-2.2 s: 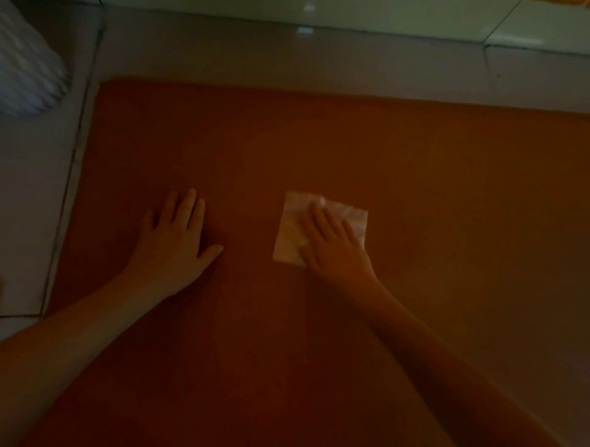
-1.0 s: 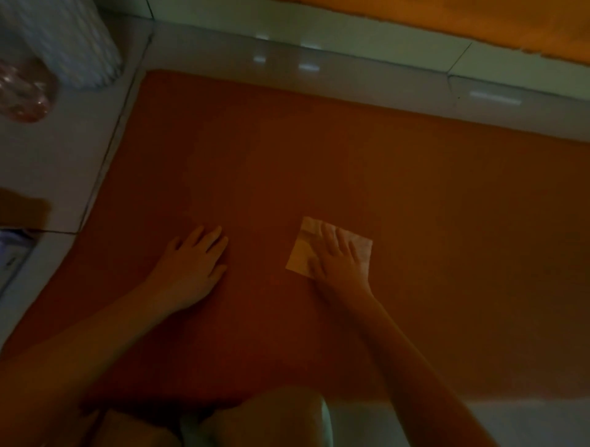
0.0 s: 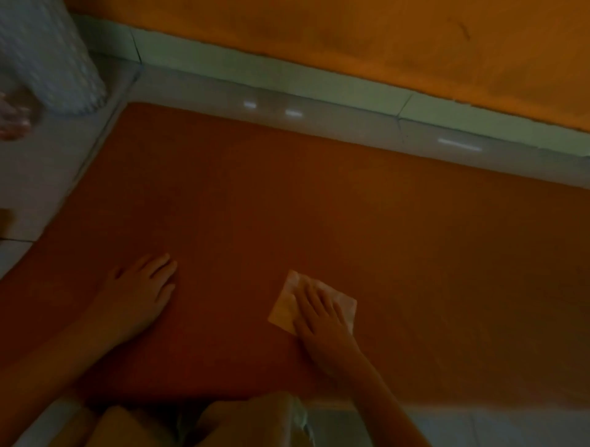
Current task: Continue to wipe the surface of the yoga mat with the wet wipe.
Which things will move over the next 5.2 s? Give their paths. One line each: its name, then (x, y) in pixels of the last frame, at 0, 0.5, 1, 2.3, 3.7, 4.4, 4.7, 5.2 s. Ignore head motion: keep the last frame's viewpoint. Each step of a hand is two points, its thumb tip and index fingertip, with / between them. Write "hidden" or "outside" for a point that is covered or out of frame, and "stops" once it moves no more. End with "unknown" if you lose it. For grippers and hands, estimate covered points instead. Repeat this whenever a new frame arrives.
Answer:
white wet wipe: (313, 309) (316, 286) (301, 261) (253, 217) (272, 168) (301, 214) (286, 233) (317, 281)
left hand: (174, 279)/(177, 254) (190, 275)/(180, 265) (191, 273)/(196, 248) (201, 241)/(202, 210) (198, 242)/(200, 212) (203, 246)/(200, 215) (211, 256)/(201, 226) (226, 273)/(226, 247)
right hand: (290, 312)/(296, 282) (296, 288)/(301, 264) (284, 265)/(288, 241) (243, 228)/(234, 207) (258, 178)/(260, 154) (289, 227)/(288, 203) (271, 244)/(269, 219) (303, 292)/(302, 263)

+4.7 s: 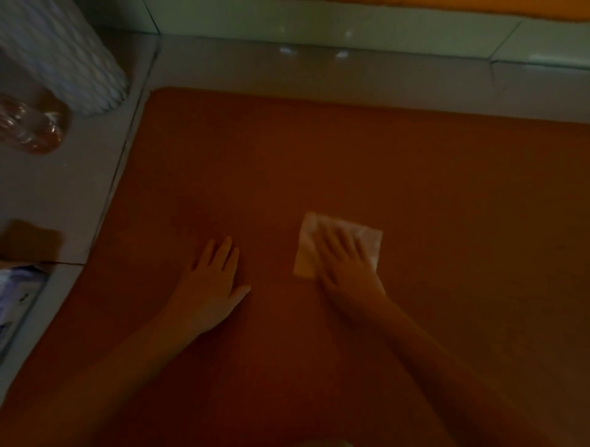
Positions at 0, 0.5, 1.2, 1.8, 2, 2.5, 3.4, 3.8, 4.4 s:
white wet wipe: (337, 251) (377, 315) (439, 398) (490, 390) (462, 344) (449, 325) (444, 250) (428, 222) (412, 187)
left hand: (252, 281)/(238, 242) (269, 303)/(268, 267) (280, 311)/(266, 273) (302, 293)/(284, 264) (303, 292)/(296, 266) (316, 294)/(299, 267) (326, 297)/(317, 268) (337, 281)/(325, 242) (334, 273)/(311, 249)
right hand: (319, 267)/(316, 231) (360, 328)/(358, 290) (404, 408)/(407, 353) (456, 427)/(453, 359) (436, 352)/(444, 309) (426, 335)/(420, 293) (420, 259)/(425, 227) (407, 232)/(411, 202) (391, 200)/(397, 167)

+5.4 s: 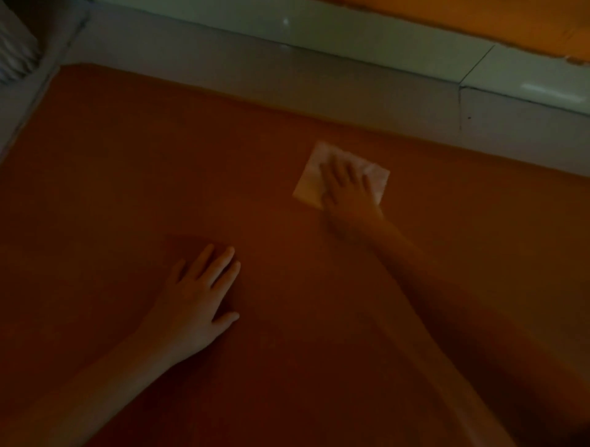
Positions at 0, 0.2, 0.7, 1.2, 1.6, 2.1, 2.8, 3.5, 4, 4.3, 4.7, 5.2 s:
white wet wipe: (342, 182) (367, 211) (379, 269) (379, 347) (391, 414) outside (463, 409) outside (471, 446) (393, 389) (408, 300) (401, 274)
left hand: (241, 317)/(240, 259) (246, 308)/(240, 251) (246, 306)/(240, 253) (261, 359)/(260, 306) (255, 367)/(256, 313) (295, 343)/(259, 308) (311, 347)/(306, 305) (310, 346)/(305, 306) (310, 344)/(302, 307) (309, 351)/(290, 321) (310, 351)/(293, 322) (313, 342)/(293, 322)
right hand: (325, 193)/(327, 161) (351, 221)/(352, 188) (362, 282)/(366, 246) (356, 356)/(364, 315) (371, 433)/(373, 374) outside/(418, 422) (437, 419)/(439, 369) outside outside/(445, 398) (374, 402)/(361, 355) (386, 311)/(388, 274) (380, 284)/(385, 249)

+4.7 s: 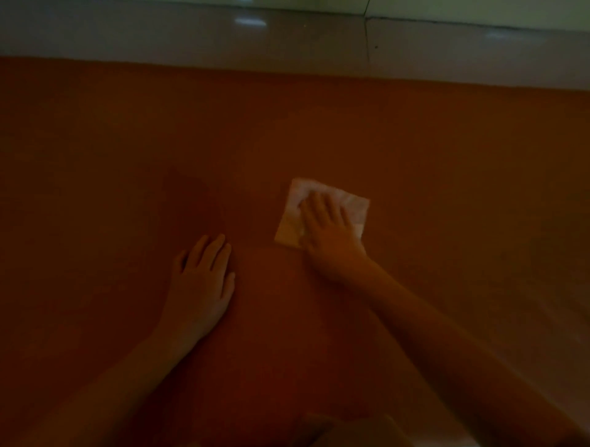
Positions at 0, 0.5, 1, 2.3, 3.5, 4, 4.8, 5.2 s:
white wet wipe: (323, 218) (315, 197) (312, 189) (372, 106) (337, 238) (362, 279) (426, 331) (512, 342)
left hand: (232, 271)/(223, 255) (236, 264)/(225, 256) (260, 204)/(250, 170) (251, 224)/(241, 192) (259, 249)/(250, 206) (271, 268)/(261, 232) (293, 289)/(282, 255) (326, 274)/(309, 243)
right hand: (303, 230)/(304, 199) (297, 209)/(299, 178) (295, 202)/(295, 170) (351, 111)/(363, 85) (326, 255)/(313, 224) (346, 291)/(340, 260) (409, 345)/(406, 298) (486, 349)/(488, 312)

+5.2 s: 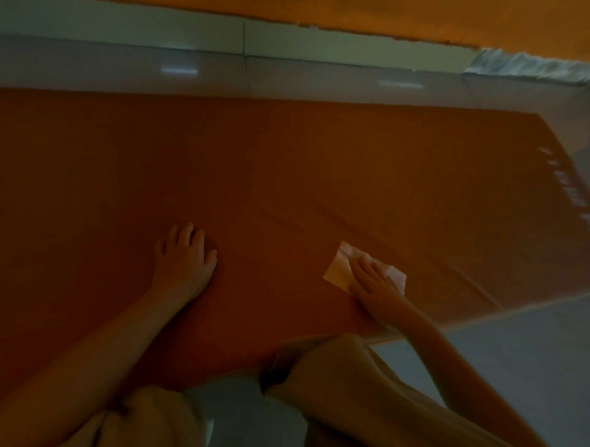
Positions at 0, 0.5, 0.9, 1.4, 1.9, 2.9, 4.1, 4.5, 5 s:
white wet wipe: (365, 276) (357, 273) (355, 263) (345, 253) (330, 247) (302, 217) (269, 138) (286, 117) (314, 123)
left hand: (215, 248)/(201, 226) (213, 246)/(206, 223) (213, 246)/(210, 224) (216, 246)/(212, 229) (216, 250)/(211, 226) (226, 236)/(211, 209) (240, 208)/(222, 162) stops
right hand: (345, 283)/(352, 260) (336, 283)/(342, 251) (332, 277)/(338, 245) (329, 261)/(326, 235) (315, 255)/(313, 232) (295, 227)/(282, 206) (256, 146)/(255, 125) (269, 122)/(274, 101) (299, 126)/(304, 110)

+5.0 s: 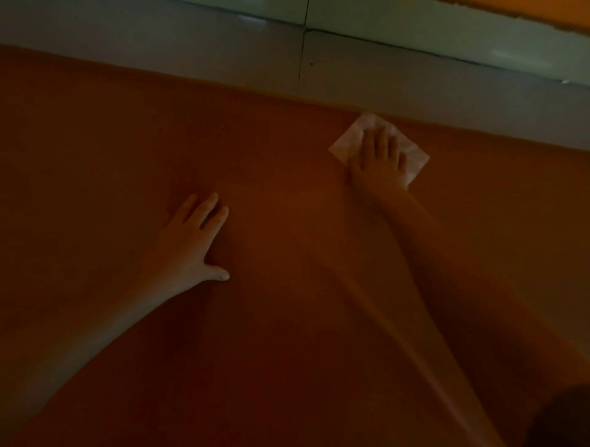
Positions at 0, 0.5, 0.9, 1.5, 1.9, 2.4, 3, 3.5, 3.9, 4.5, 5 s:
white wet wipe: (379, 154) (385, 222) (376, 271) (368, 341) (390, 404) outside outside outside outside (481, 349) (475, 307)
left hand: (233, 271)/(227, 198) (232, 271)/(222, 205) (230, 297)/(227, 246) (246, 347)/(241, 299) (277, 413)/(267, 345) (282, 405)/(267, 349) (329, 379)/(331, 339) (360, 400)/(349, 344) (372, 425)/(354, 348) (375, 418)/(355, 346) (366, 349)/(347, 292)
right hand: (354, 155)/(369, 130) (362, 227)/(375, 198) (355, 280)/(361, 245) (344, 355)/(346, 313) (364, 419)/(370, 365) outside outside outside/(489, 413) outside/(451, 416) (455, 356)/(458, 318) (449, 310)/(455, 276)

